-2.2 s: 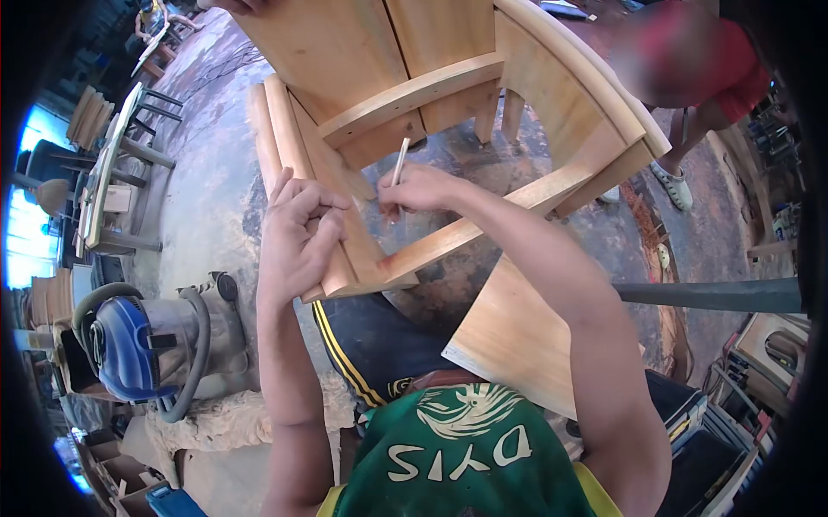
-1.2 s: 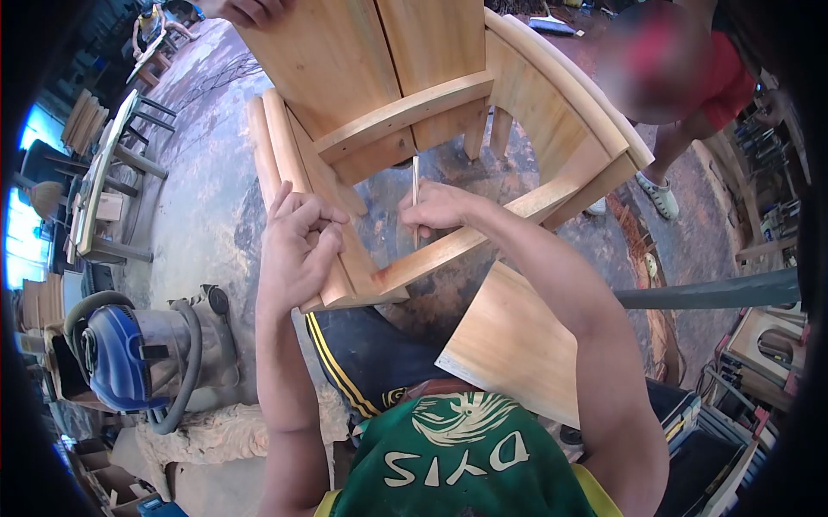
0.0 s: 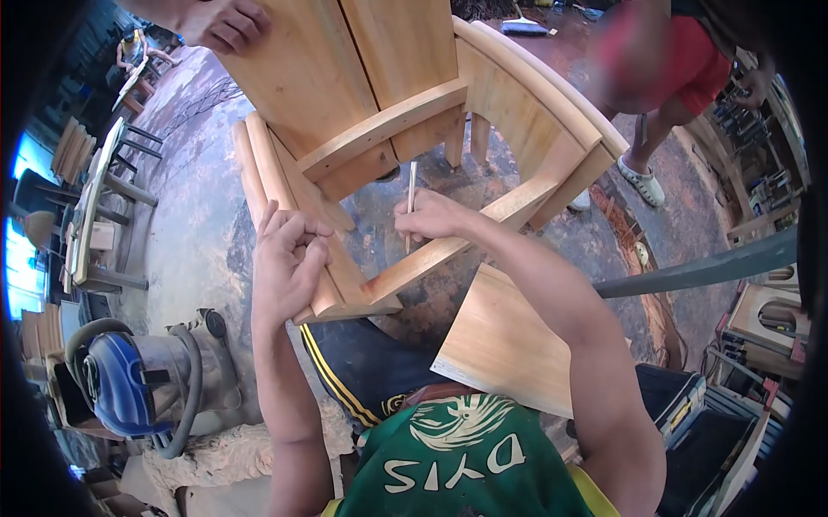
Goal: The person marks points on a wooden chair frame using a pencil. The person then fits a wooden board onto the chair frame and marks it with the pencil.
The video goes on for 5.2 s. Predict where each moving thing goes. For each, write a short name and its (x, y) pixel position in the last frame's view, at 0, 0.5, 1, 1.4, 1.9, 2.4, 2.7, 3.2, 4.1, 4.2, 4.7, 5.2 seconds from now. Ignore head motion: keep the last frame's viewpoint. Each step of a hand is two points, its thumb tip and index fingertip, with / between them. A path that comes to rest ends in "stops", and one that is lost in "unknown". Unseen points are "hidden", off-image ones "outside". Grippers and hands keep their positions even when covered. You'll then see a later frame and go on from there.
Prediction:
white pencil: (410, 204) (418, 211) (410, 262) (412, 256) (548, 165) (526, 136) (537, 128) (532, 124) (465, 77) (464, 87) (391, 115) (447, 145)
right hand: (400, 227)/(414, 235) (394, 228)/(394, 232) (384, 266)/(381, 260) (389, 261)/(387, 259) (534, 156)/(534, 152) (514, 141)/(519, 141) (522, 144)/(534, 148) (517, 137)/(530, 143) (457, 88)/(466, 90) (456, 92)/(466, 96) (375, 122)/(376, 130) (435, 174)/(441, 183)

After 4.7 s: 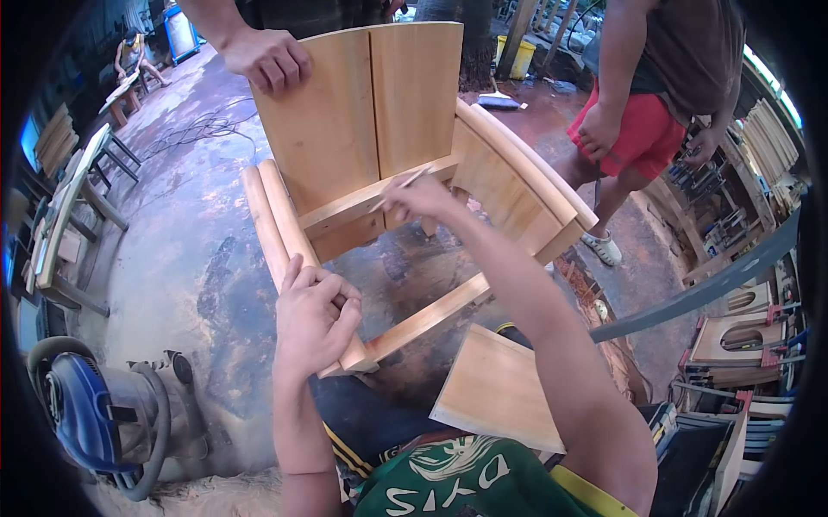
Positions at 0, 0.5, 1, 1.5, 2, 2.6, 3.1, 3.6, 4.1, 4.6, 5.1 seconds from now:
white pencil: (402, 187) (464, 223) (592, 397) (583, 434) (607, 459) (570, 320) (555, 312) (547, 301) (560, 315) (458, 269) (454, 271)
wooden seat board: (507, 390) (507, 390) (514, 392) (518, 383) (558, 374) (497, 257) (488, 247) (481, 232) (484, 237) (493, 230) (494, 226)
left hand: (350, 303)/(348, 300) (347, 295)/(351, 295) (346, 291)/(342, 288) (351, 302)/(344, 303) (361, 306)/(349, 309) (356, 306)/(342, 307) (358, 299)/(345, 304) (360, 298)/(347, 303) (369, 302)/(354, 306) (386, 312)/(367, 315) (388, 270)/(372, 267)
right hand: (388, 192)/(386, 199) (455, 246)/(454, 254) (580, 399)/(577, 402) (565, 439)/(554, 420) (588, 466)/(589, 433) (544, 312)/(536, 285) (530, 303)/(522, 280) (527, 281)/(520, 270) (541, 309)/(561, 302) (467, 284)/(470, 263) (461, 282)/(464, 264)

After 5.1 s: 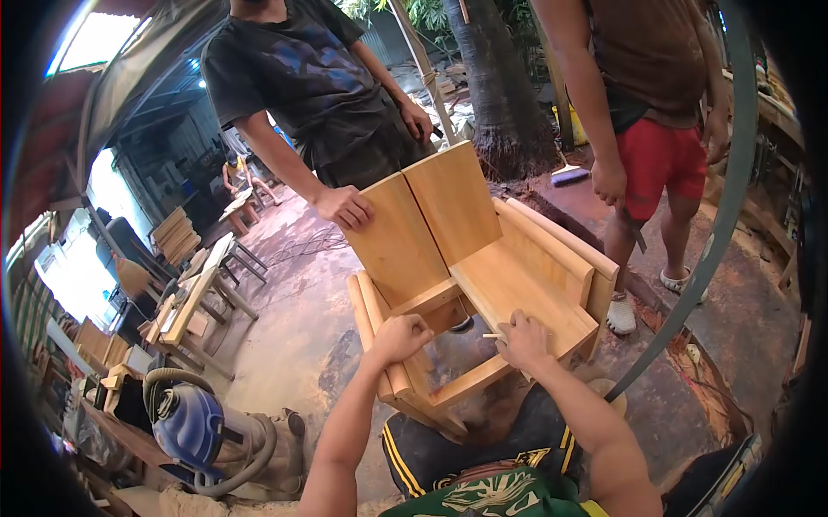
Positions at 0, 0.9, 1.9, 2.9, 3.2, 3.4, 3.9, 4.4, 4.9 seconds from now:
white pencil: (494, 336) (493, 335) (493, 336) (503, 318) stops
left hand: (430, 334)/(422, 333) (434, 321)/(428, 318) (432, 319)/(426, 313) (426, 318)/(423, 313) (425, 315)/(421, 312) (426, 314)/(422, 310) (428, 315)/(424, 311) stops
right hand: (500, 344)/(502, 329) (501, 344)/(506, 333) (501, 344)/(509, 333) (501, 306)/(510, 310) (500, 316)/(510, 319) stops

